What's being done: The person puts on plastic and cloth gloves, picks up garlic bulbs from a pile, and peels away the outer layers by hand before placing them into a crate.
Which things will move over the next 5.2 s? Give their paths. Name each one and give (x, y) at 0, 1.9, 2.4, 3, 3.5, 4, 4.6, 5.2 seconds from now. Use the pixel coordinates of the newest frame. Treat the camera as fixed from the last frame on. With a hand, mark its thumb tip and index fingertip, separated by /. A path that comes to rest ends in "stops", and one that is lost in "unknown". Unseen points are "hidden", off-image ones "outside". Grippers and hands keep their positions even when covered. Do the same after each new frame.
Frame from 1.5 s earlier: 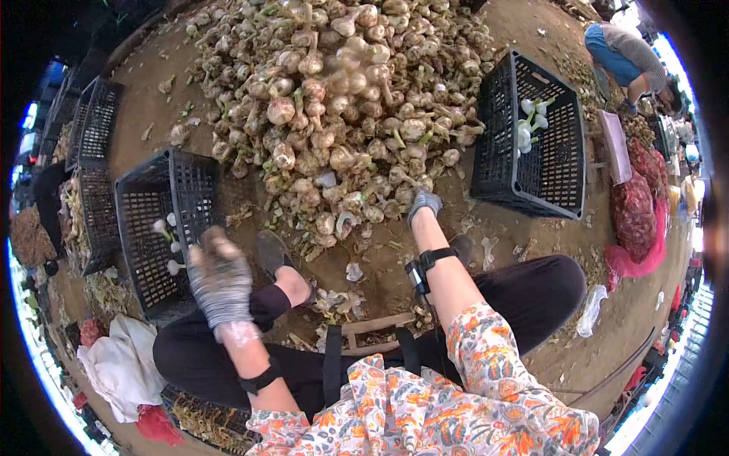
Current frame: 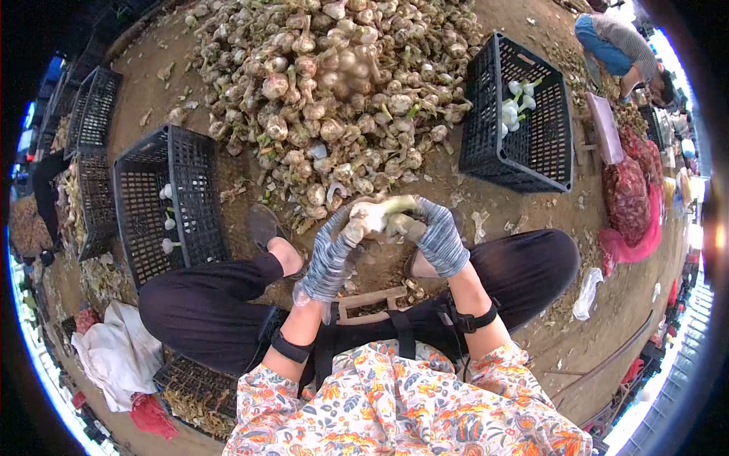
garlic bulb with green stem: (368, 217) (359, 219) (352, 210) (375, 225) (374, 228) (368, 217) (369, 228) (377, 230)
left hand: (366, 228)/(369, 203) (359, 214)/(360, 198) (343, 205)/(346, 195) (365, 230)/(366, 211) (373, 235)/(369, 210) (356, 218)/(357, 204) (367, 232)/(366, 215) (367, 237)/(367, 220)
right hand: (394, 218)/(391, 207) (380, 237)/(382, 226) (382, 235)/(388, 209) (399, 209)/(395, 201) (392, 222)/(389, 212) (394, 222)/(394, 210) (379, 222)/(382, 214) (408, 213)/(411, 209)

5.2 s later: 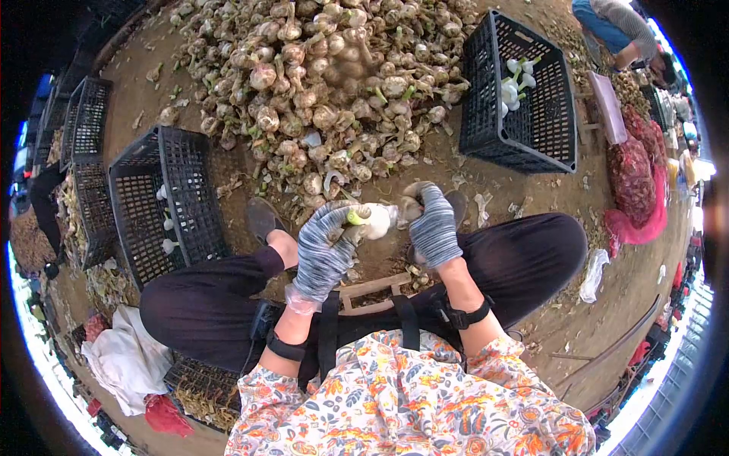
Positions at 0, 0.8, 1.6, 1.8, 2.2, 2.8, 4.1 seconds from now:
garlic bulb with green stem: (374, 220) (349, 206) (348, 205) (342, 208) (338, 200) (153, 211) (161, 212)
left hand: (363, 228)/(362, 210) (331, 209)/(343, 198) (325, 206)/(327, 203) (323, 204)/(321, 203) (323, 206)/(319, 206) (149, 226)/(159, 210) (365, 215)/(350, 183)
right hand: (406, 200)/(408, 196) (401, 258)/(390, 249) (350, 214)/(362, 198) (363, 206)/(361, 198) (350, 207)/(360, 195) (403, 147)/(410, 146) (382, 188)/(377, 184)

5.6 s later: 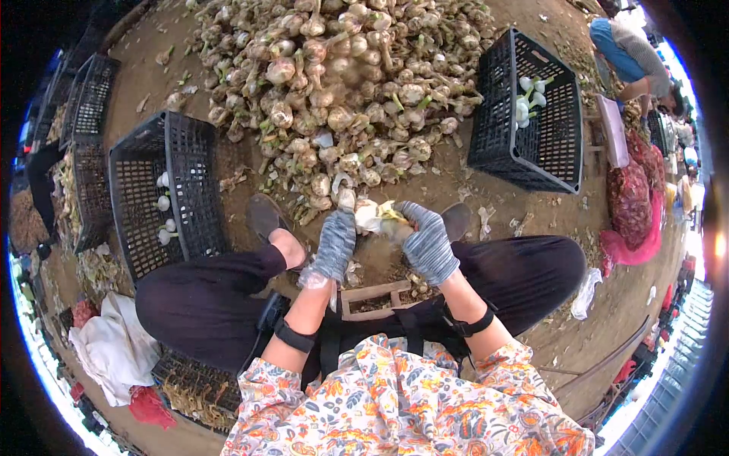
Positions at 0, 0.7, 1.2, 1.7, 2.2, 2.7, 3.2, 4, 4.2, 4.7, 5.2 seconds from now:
garlic bulb with green stem: (368, 217) (379, 228) (376, 216) (350, 202) (274, 200) (162, 212) stops
garlic bulb with green stem: hidden hidden hidden hidden hidden hidden hidden (354, 149) (388, 180) (397, 204) (395, 201)
left hand: (346, 196)/(364, 204) (365, 209)/(378, 228) (377, 211)/(371, 202) (328, 193)/(344, 178) (257, 197)/(266, 190) (223, 182)/(228, 176) (328, 181)/(316, 163) (365, 160)/(350, 134) (396, 200)/(380, 168) (407, 226)/(387, 187) (404, 223)/(385, 185)
right hand: (386, 226)/(385, 212) (400, 235)/(395, 226) (393, 230)/(394, 211) (393, 264)/(392, 242) (361, 260)/(357, 254) (351, 195)/(348, 183) (353, 210)/(361, 204) (359, 177)/(356, 172) (426, 171)/(413, 166) (417, 194)/(406, 190) (417, 204)/(409, 193)

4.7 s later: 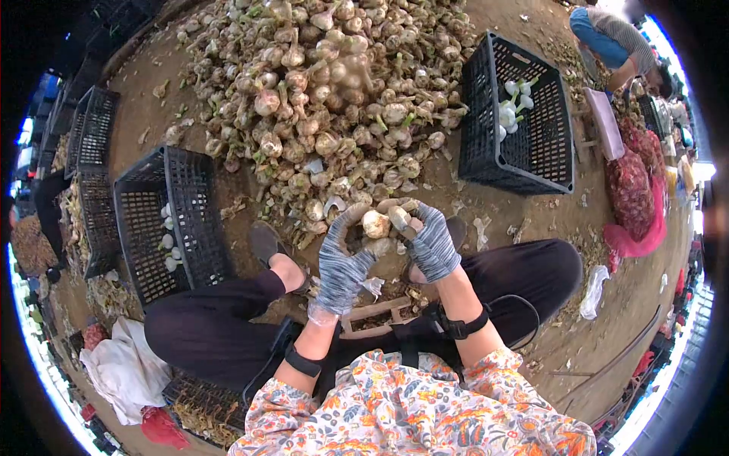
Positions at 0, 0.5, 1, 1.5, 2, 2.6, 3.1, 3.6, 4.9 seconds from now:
garlic bulb with green stem: (376, 225) (375, 223) (364, 232) (375, 240) (374, 246) (349, 222) (359, 221) (292, 224) (159, 226)
left hand: (385, 245)/(365, 209) (382, 242)/(363, 207) (344, 223)/(347, 220) (378, 240)/(372, 224) (354, 234)/(369, 226) (321, 223)/(334, 209) (332, 228)/(345, 221) (265, 225)/(272, 222) (373, 248)/(350, 214)
right hand: (394, 214)/(385, 210) (394, 223)/(387, 213) (381, 244)/(381, 234) (388, 248)/(389, 228) (407, 238)/(395, 231) (386, 294)/(373, 279) (403, 228)/(385, 217) (351, 219)/(356, 214) (382, 217)/(375, 212)

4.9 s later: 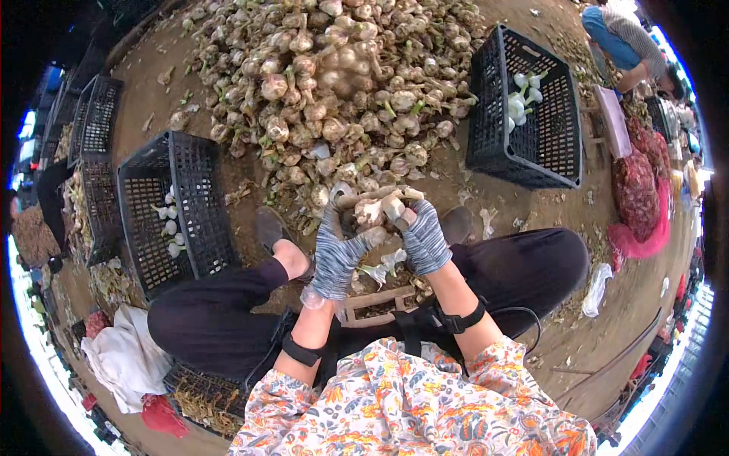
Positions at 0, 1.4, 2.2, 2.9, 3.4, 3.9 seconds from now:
brownish garlic bulb: (369, 212) (377, 215) (387, 217) (372, 218) (376, 213) hidden
left hand: (381, 233)/(358, 198) (370, 223)/(370, 206) (380, 221)/(380, 205) (361, 211)/(366, 201) (356, 203)/(382, 220) (342, 186)/(351, 187)
right hand: (390, 203)/(383, 198) (406, 229)/(407, 206) (409, 221)/(407, 208) (386, 228)/(391, 211) (394, 219)/(387, 213) (435, 93)/(435, 88)

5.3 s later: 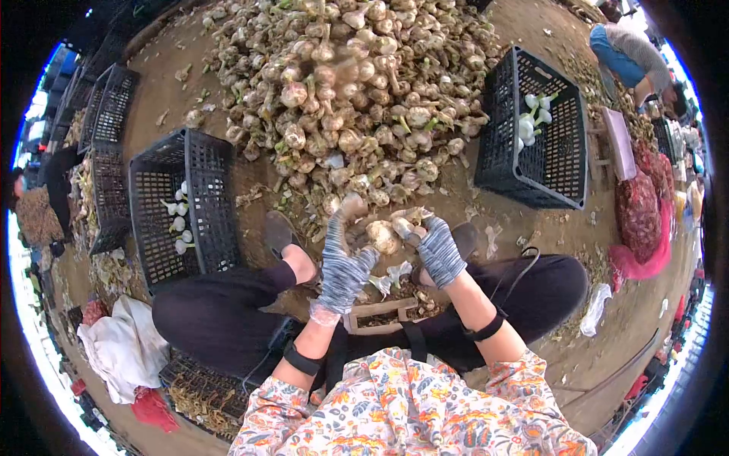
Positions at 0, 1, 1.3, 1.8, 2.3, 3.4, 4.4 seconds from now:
large garlic bulb with green stem: (383, 236) (377, 235) (373, 241) (395, 236) (399, 259) (385, 245) (389, 251)
left hand: (379, 244)/(359, 204) (372, 237)/(373, 218) (358, 215)/(380, 229) (387, 233)/(383, 225) (393, 255)/(396, 227) (386, 241)/(381, 226) (380, 245)/(382, 232)
right hand: (398, 229)/(402, 224) (402, 239)/(401, 220) (399, 249)/(397, 234) (416, 231)/(415, 220) (411, 237)/(404, 222) (396, 245)/(398, 222) (409, 239)/(405, 238)

